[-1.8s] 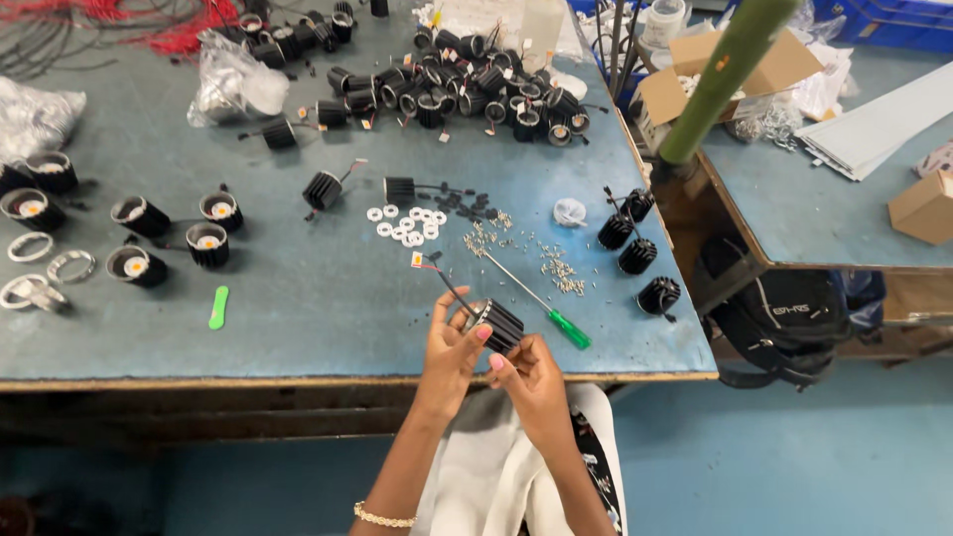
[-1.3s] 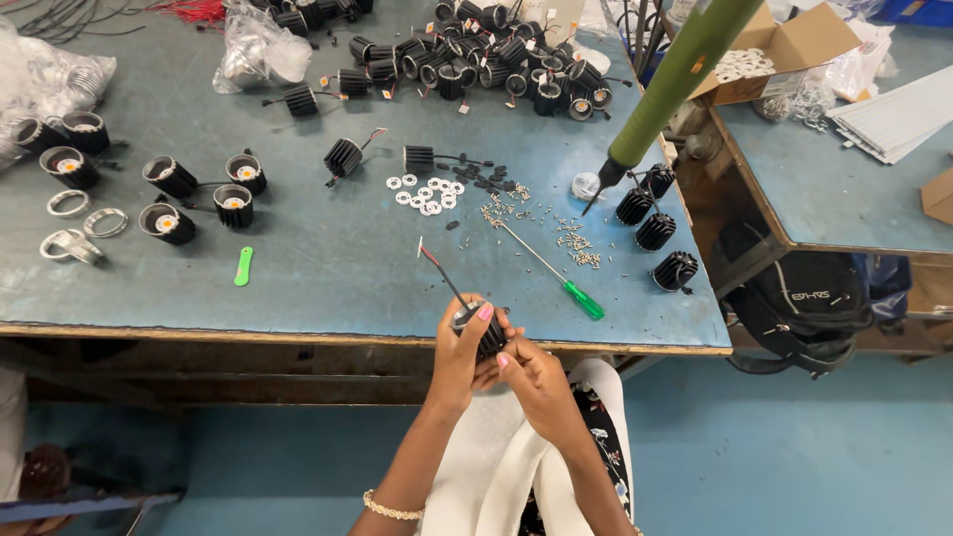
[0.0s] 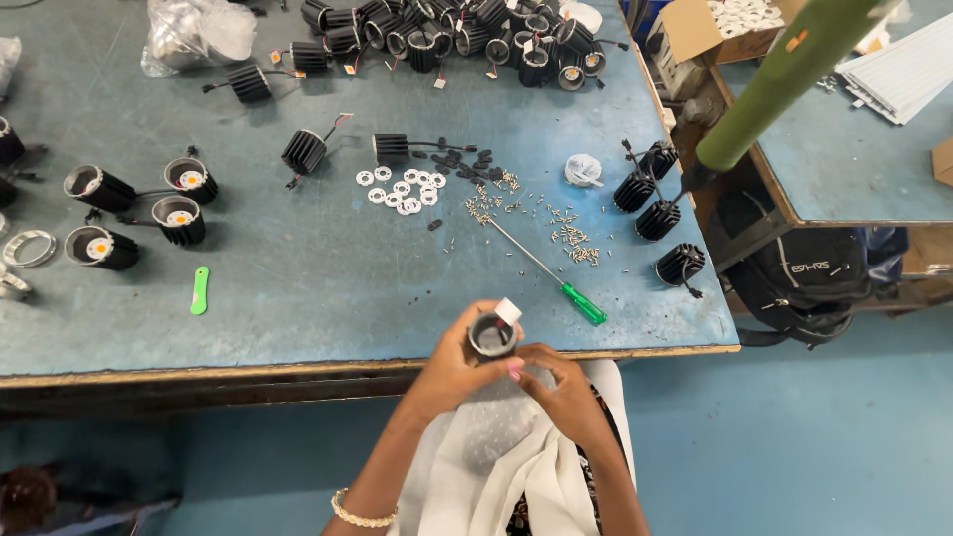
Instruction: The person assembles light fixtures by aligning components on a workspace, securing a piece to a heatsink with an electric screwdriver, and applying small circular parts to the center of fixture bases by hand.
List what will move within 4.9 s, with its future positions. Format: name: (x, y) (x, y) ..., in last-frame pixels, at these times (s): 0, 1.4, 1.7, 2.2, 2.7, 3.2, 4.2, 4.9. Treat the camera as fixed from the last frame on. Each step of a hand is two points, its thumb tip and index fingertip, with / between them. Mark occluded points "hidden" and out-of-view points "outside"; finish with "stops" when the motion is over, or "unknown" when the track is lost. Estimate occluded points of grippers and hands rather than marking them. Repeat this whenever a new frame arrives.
black finned heatsink with wired LED chip: (491, 337) (506, 320) (516, 325) (513, 327) (521, 320) (523, 346) (504, 333) (506, 335)
left hand: (519, 364)/(513, 318) (515, 349)/(519, 292) (510, 328)/(505, 313) (530, 345)/(516, 297) (531, 346)/(522, 300) (533, 368)/(532, 319) (522, 354)/(507, 311) (524, 362)/(510, 314)
right hand: (514, 376)/(508, 363) (529, 311)/(530, 306) (526, 321)/(525, 314) (522, 327)/(528, 316) (524, 320)/(528, 314) (533, 353)/(534, 348) (524, 327)/(541, 294) (523, 342)/(531, 297)

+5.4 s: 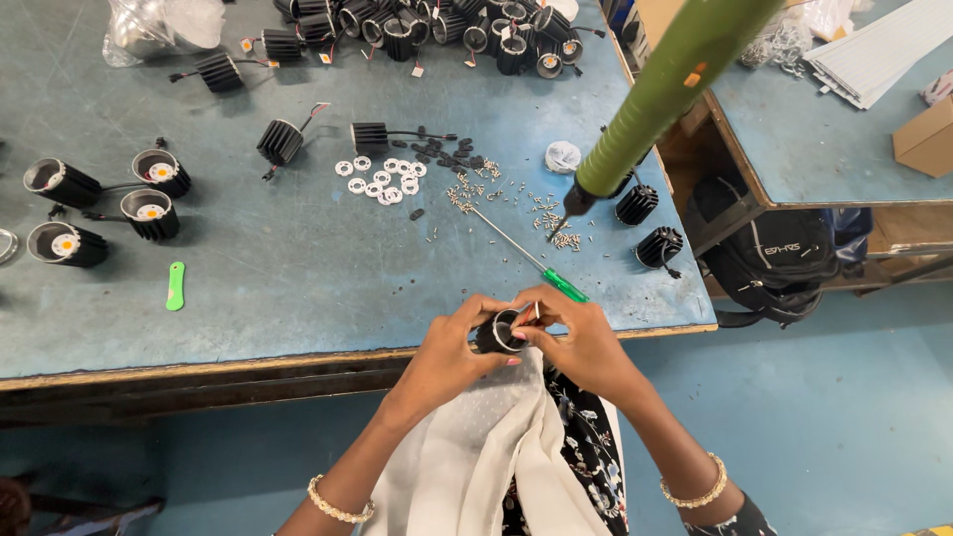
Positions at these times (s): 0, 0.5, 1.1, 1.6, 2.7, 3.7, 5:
black finned heatsink with wired LED chip: (502, 332) (488, 304) (482, 314) (487, 315) (488, 300) (484, 302) (479, 296)
left hand: (518, 363)/(505, 310) (506, 327)/(484, 285) (504, 332)/(475, 292) (511, 334)/(480, 290) (490, 297)/(476, 257) (473, 288)/(472, 275) (472, 284)/(471, 281)
right hand: (515, 336)/(513, 311) (526, 327)/(544, 285) (505, 358)/(507, 362) (517, 345)/(516, 325) (494, 275)/(490, 275) (492, 277)/(483, 276) (418, 163)/(417, 153)

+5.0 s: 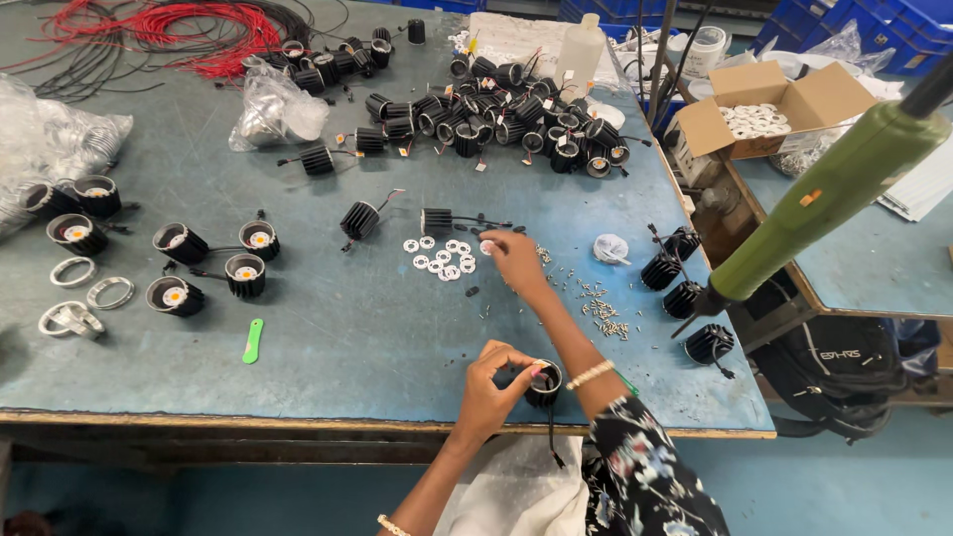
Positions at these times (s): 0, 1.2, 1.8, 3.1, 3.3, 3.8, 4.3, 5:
black finned heatsink with wired LED chip: (542, 384) (547, 394) (547, 397) (556, 402) (558, 402) (552, 405) (555, 403) (556, 415)
white round LED holder: (487, 247) (552, 370) (551, 373) (561, 375) (563, 376) (561, 382) (558, 385) (560, 394)
left hand: (535, 371)/(534, 368) (542, 382)/(541, 374) (547, 385)/(541, 379) (558, 384)/(554, 375) (561, 390)/(551, 367) (553, 391)/(553, 378) (548, 386)/(551, 382) (553, 393)/(539, 363)
right hand: (482, 246)/(482, 237) (556, 369)/(557, 363) (556, 372)/(555, 368) (572, 379)/(566, 377) (573, 379)/(566, 375) (567, 385)/(567, 381) (569, 389)/(566, 384) (572, 409)/(572, 390)

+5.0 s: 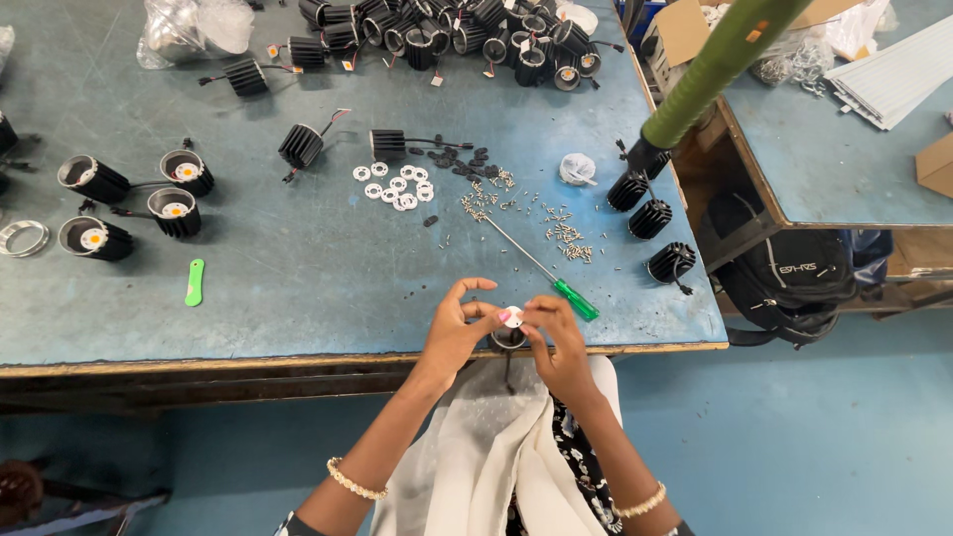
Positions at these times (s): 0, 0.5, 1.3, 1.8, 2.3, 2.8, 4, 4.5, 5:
black finned heatsink with wired LED chip: (508, 337) (510, 291) (502, 292) stops
white round LED holder: (512, 316) (507, 288) (506, 274) stops
left hand: (504, 315)/(493, 287) (500, 291)/(490, 265) (498, 277)/(499, 268) stops
right hand: (524, 330)/(523, 312) (497, 307)/(502, 260) (518, 279)/(512, 270) (594, 202)/(600, 180) (588, 186)/(591, 181) (591, 187)/(589, 180) (601, 167)/(594, 162) (599, 169)/(596, 165) (603, 173)/(602, 171)

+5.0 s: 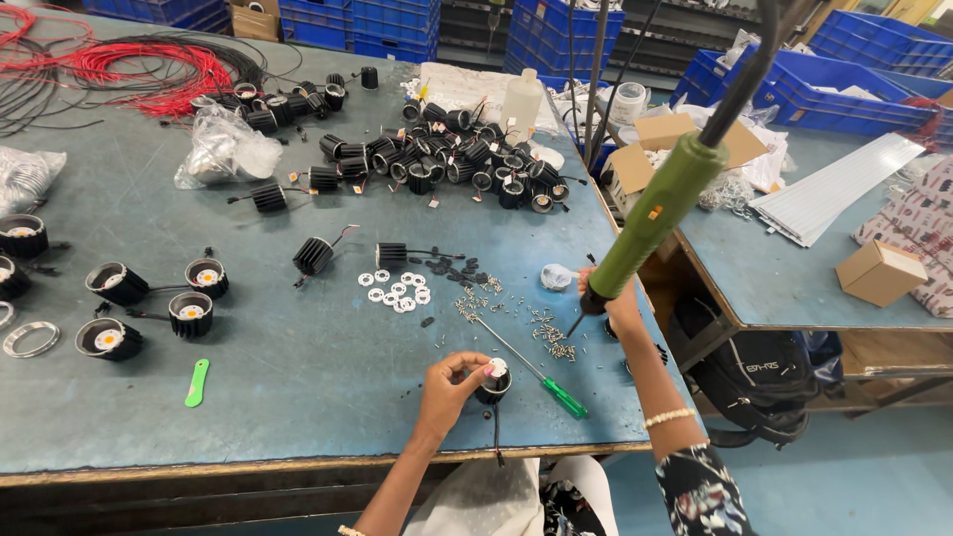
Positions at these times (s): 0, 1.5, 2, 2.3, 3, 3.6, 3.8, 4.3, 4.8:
small white paste spatula: hidden (508, 370) (507, 372) (506, 379) (548, 374) (564, 377) (538, 372) (519, 372) (516, 378)
left hand: (489, 370)/(490, 365) (489, 370)/(492, 365) (488, 371)/(490, 355) (491, 372)/(488, 349) (491, 375)/(493, 368) (483, 372)/(477, 342) (485, 373)/(478, 344) (489, 375)/(484, 349) (490, 376)/(484, 351)
right hand: (583, 274)/(581, 272) (540, 373)/(532, 366) (531, 390)/(528, 374) (529, 402)/(521, 384) (546, 410)/(536, 388) (547, 407)/(538, 386) (537, 404)/(530, 386) (535, 392)/(533, 381) (532, 401)/(529, 391)

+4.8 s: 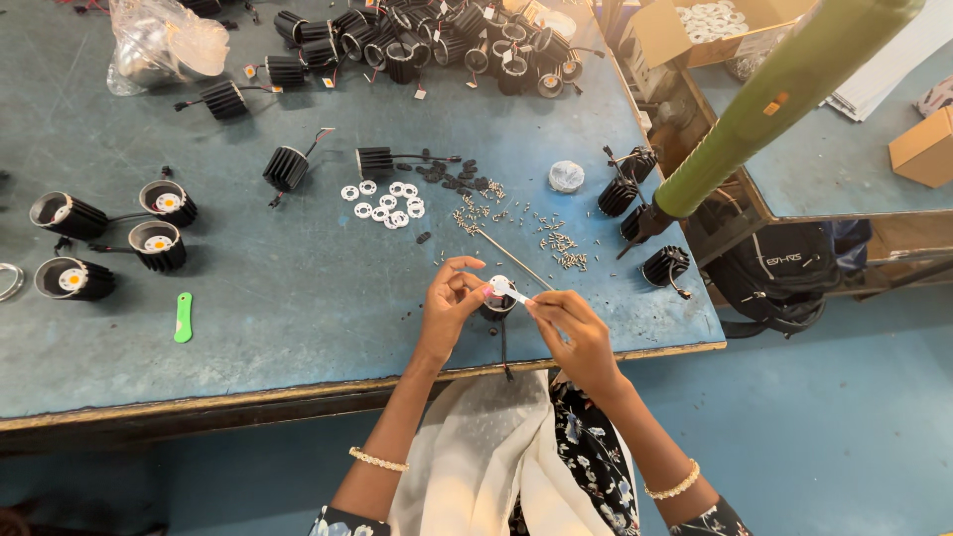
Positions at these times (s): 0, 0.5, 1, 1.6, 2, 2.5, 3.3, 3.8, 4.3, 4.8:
small white paste spatula: (517, 296) (521, 288) (527, 299) (553, 223) (572, 190) stops
right hand: (534, 316)/(531, 305) (538, 307)/(536, 298) (541, 320)/(538, 308) (563, 234)/(560, 233) (577, 193)/(578, 191) (594, 223)/(592, 214) (513, 288)/(507, 276) stops

